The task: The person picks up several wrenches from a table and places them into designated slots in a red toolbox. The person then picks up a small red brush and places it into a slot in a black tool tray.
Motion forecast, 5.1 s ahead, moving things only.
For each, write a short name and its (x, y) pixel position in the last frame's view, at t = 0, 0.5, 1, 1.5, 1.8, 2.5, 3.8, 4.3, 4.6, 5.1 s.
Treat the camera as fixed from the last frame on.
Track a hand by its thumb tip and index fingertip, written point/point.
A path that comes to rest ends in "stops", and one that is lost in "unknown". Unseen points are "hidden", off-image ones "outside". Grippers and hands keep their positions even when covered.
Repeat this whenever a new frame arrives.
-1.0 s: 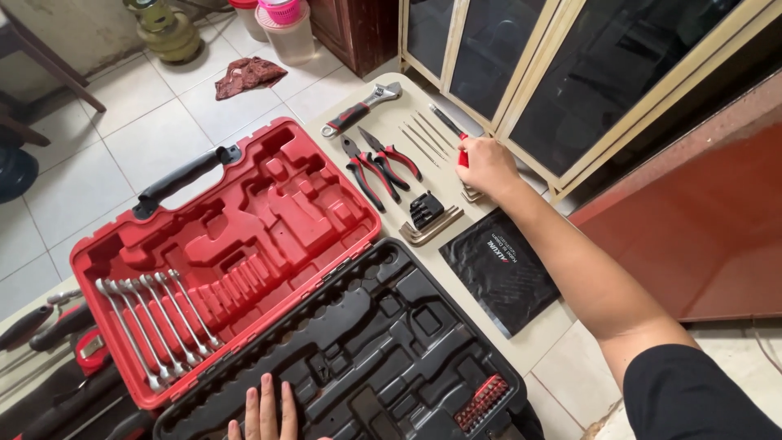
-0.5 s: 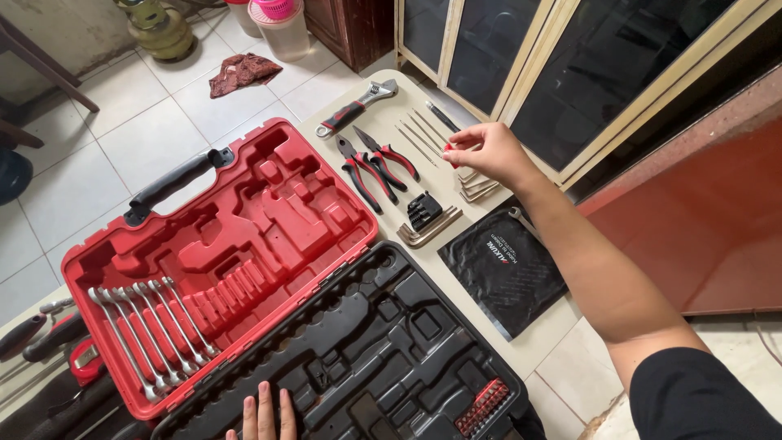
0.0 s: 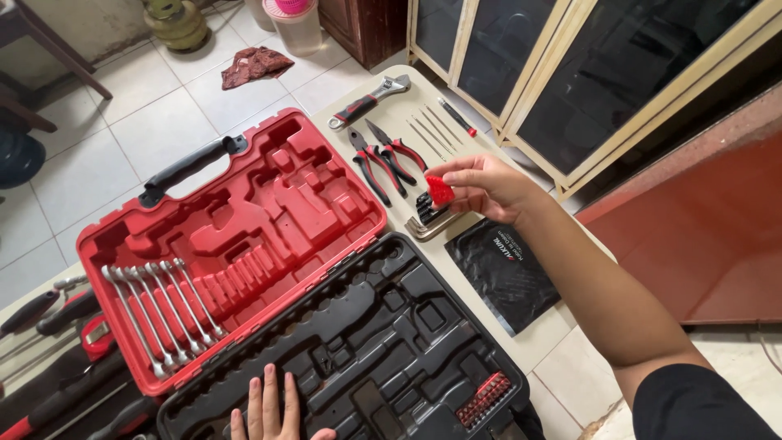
small red plastic hex key holder: (440, 191) (410, 259) (388, 360) (377, 430) outside outside outside outside outside outside
left hand: (338, 429)/(288, 374) (338, 428)/(288, 379) (336, 431)/(288, 383) outside outside outside outside outside outside outside
right hand: (441, 181)/(428, 176) (420, 256)/(394, 244) (398, 356)/(366, 343) (380, 436)/(358, 415) outside/(350, 418) outside outside outside outside outside

